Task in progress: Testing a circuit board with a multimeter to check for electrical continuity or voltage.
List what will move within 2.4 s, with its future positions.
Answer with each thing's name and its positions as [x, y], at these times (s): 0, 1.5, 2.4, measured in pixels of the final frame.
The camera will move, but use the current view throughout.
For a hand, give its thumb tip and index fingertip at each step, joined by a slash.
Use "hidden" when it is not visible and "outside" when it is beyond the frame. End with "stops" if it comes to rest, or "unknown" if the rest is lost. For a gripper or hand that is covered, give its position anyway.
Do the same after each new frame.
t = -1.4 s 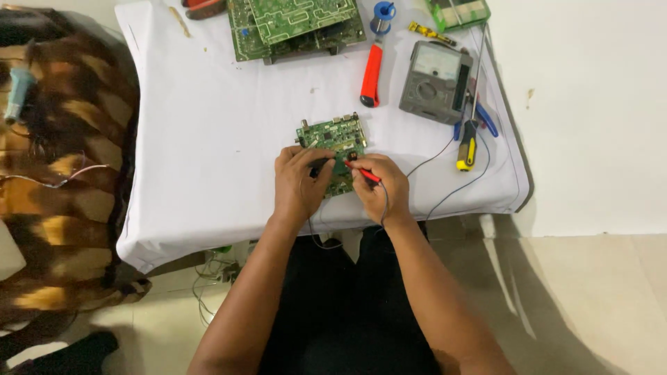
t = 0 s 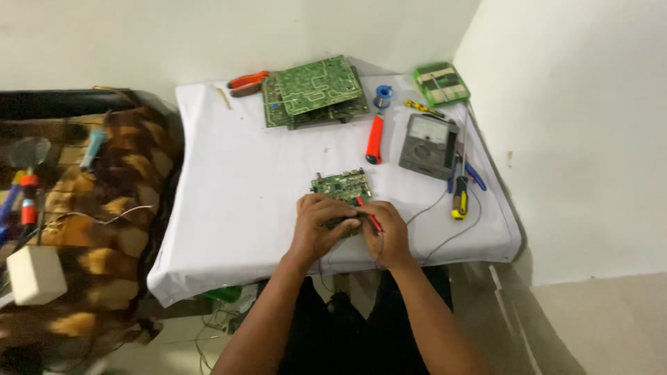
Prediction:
small green circuit board: [344, 200] [345, 215] [347, 198]
black multimeter probe: [336, 221] [316, 194] [312, 196]
blue-handled pliers: [464, 172] [465, 178] [464, 267]
left hand: [358, 221]/[356, 213] [322, 212]/[319, 182] [321, 204]/[318, 188]
right hand: [365, 217]/[358, 209] [480, 163]/[484, 165] [497, 270]/[467, 261]

